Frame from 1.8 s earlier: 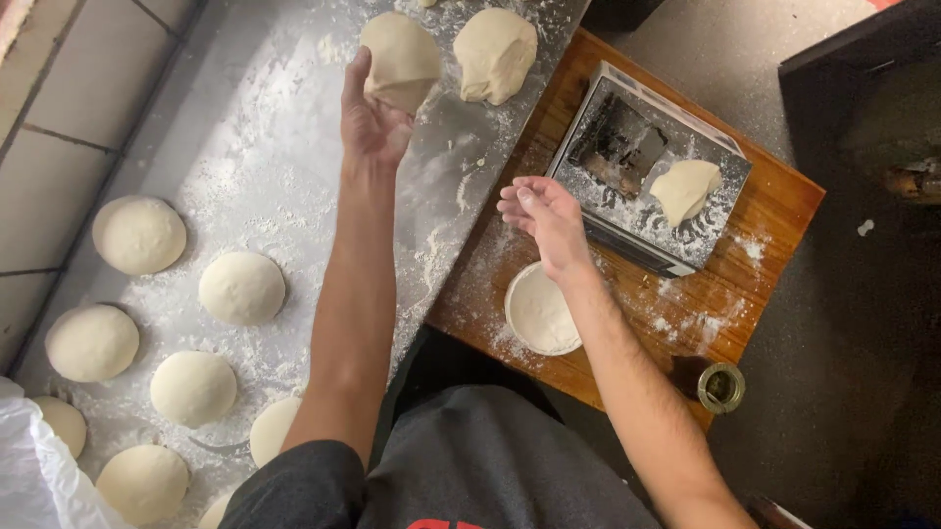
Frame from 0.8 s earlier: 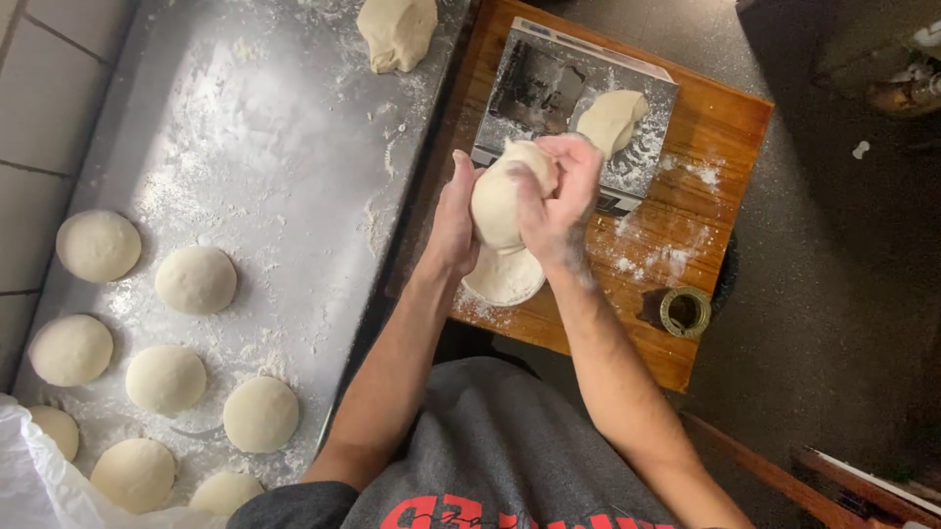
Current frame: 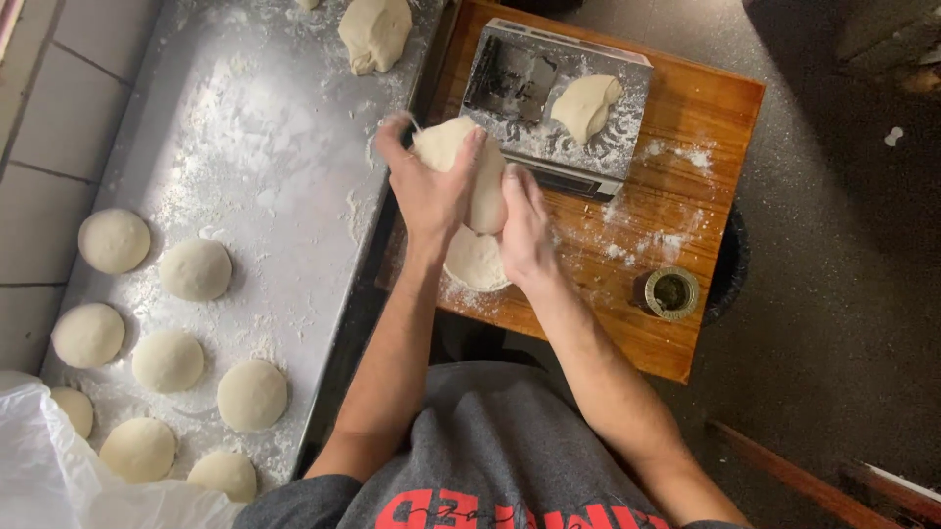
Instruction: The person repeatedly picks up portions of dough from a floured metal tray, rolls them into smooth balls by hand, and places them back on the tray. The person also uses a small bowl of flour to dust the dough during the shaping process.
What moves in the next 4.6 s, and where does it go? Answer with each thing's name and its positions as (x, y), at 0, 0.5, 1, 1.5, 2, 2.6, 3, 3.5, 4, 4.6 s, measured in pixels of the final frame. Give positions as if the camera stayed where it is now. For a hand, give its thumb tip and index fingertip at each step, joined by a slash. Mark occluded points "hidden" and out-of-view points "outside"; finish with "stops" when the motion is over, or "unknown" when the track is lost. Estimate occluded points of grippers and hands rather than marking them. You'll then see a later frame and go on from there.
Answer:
portion of pale dough: (466, 170) (455, 180) (443, 166) (444, 177) (477, 209) (487, 249) (508, 215) (517, 190) (509, 193) (510, 183)
left hand: (476, 130)/(420, 123) (397, 119)/(417, 112) (360, 136)/(414, 141) (380, 137)/(408, 129) (417, 161)/(485, 172) (512, 251)/(511, 242) (517, 249)/(535, 221) (532, 220)/(535, 201) (513, 212)/(516, 197) (527, 222)/(538, 194)
right hand: (517, 163)/(487, 162) (495, 158)/(475, 165) (490, 152)/(469, 166) (520, 166)/(467, 164) (560, 153)/(549, 164) (552, 252)/(540, 259) (536, 202)/(507, 176) (555, 161)/(500, 134) (550, 164)/(507, 141) (559, 173)/(513, 141)

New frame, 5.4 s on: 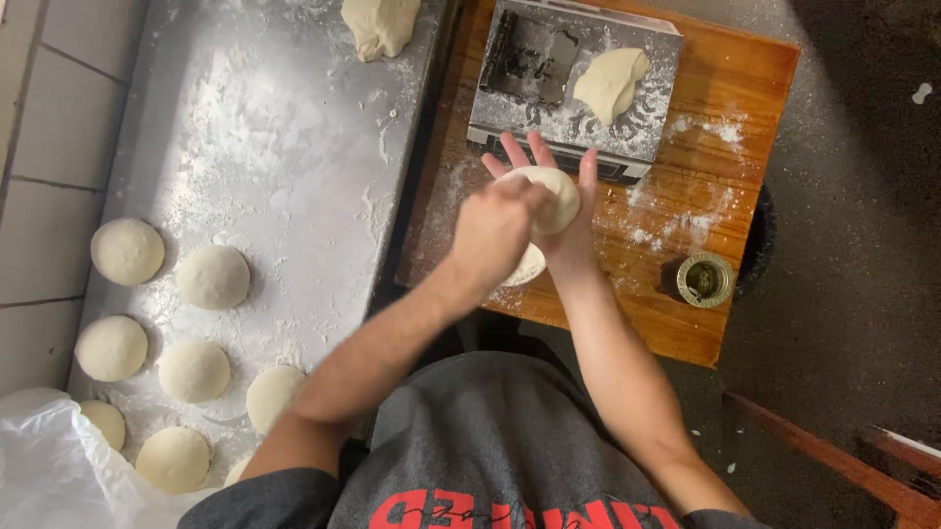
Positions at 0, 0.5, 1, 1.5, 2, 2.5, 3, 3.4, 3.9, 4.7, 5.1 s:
portion of pale dough: (543, 200) (535, 183) (540, 189) (538, 179) (538, 187) (514, 194) (490, 191) (483, 206) (466, 196) (510, 233) (545, 228)
left hand: (537, 200)/(546, 193) (545, 221)/(555, 198) (565, 219)/(575, 193) (567, 219)/(579, 201) (560, 213)/(569, 191) (475, 166)/(500, 153) (427, 143)/(466, 140) (415, 144)/(468, 165) (383, 153)/(459, 131) (531, 231)/(524, 218) (538, 234)/(542, 185)
right hand: (597, 150)/(539, 128) (589, 167)/(536, 137) (557, 159)/(545, 130) (594, 159)/(536, 130) (594, 159)/(534, 132) (556, 162)/(537, 163) (533, 178)/(507, 180) (535, 174)/(515, 189) (524, 177)/(512, 186) (587, 216)/(573, 225) (588, 190)/(553, 169)

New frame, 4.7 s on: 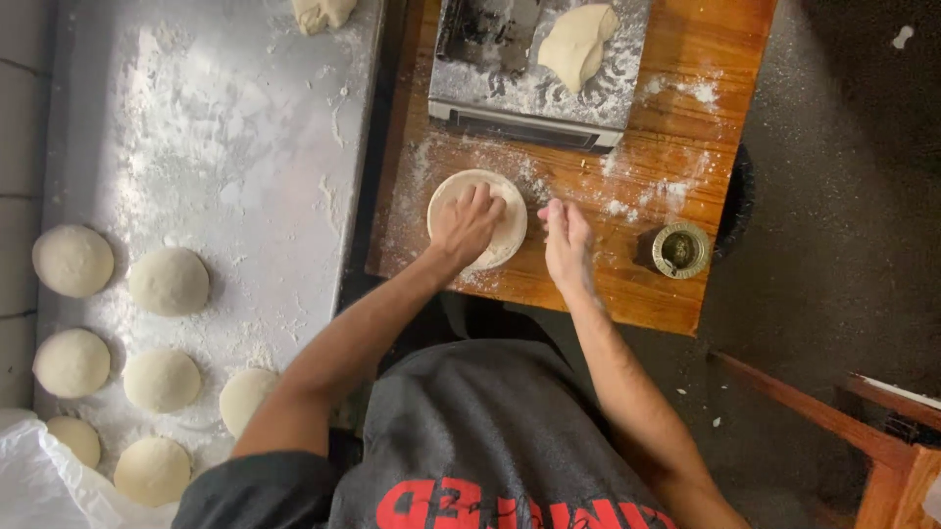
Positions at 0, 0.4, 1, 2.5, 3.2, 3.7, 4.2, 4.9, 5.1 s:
portion of pale dough: (479, 219) (509, 217) (505, 199) (505, 197) (506, 204) (510, 208) (503, 209) (496, 219) (488, 227)
left hand: (502, 215)/(492, 203) (502, 224)/(499, 173) (505, 211)/(508, 175) (502, 223)/(502, 189) (495, 208)/(498, 196) (505, 208)/(509, 202) (505, 222)/(513, 209) (494, 219)/(482, 177) (485, 203)/(437, 132)
right hand: (555, 198)/(542, 207) (554, 172)/(515, 152) (543, 173)/(490, 150) (556, 169)/(498, 138) (555, 157)/(512, 144) (561, 158)/(507, 138) (556, 171)/(508, 147) (535, 178)/(473, 181) (529, 168)/(464, 188)

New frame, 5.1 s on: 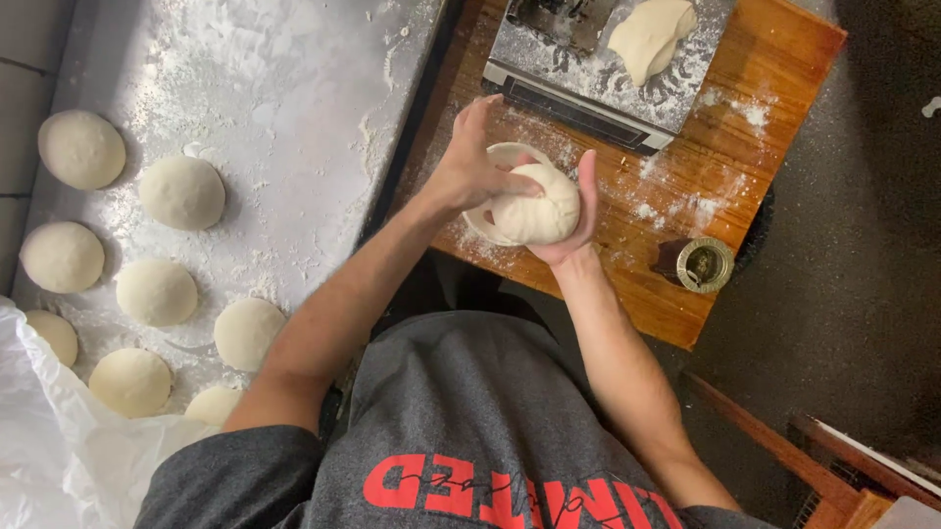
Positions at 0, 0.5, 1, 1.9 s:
portion of pale dough: (535, 204) (501, 185) (500, 190) (256, 242)
left hand: (537, 180)/(501, 95) (452, 179)/(464, 181) (430, 202)/(440, 186) (197, 234)/(219, 201)
right hand: (593, 152)/(523, 159) (509, 176)/(523, 174) (487, 179)/(514, 160) (313, 213)/(308, 199)

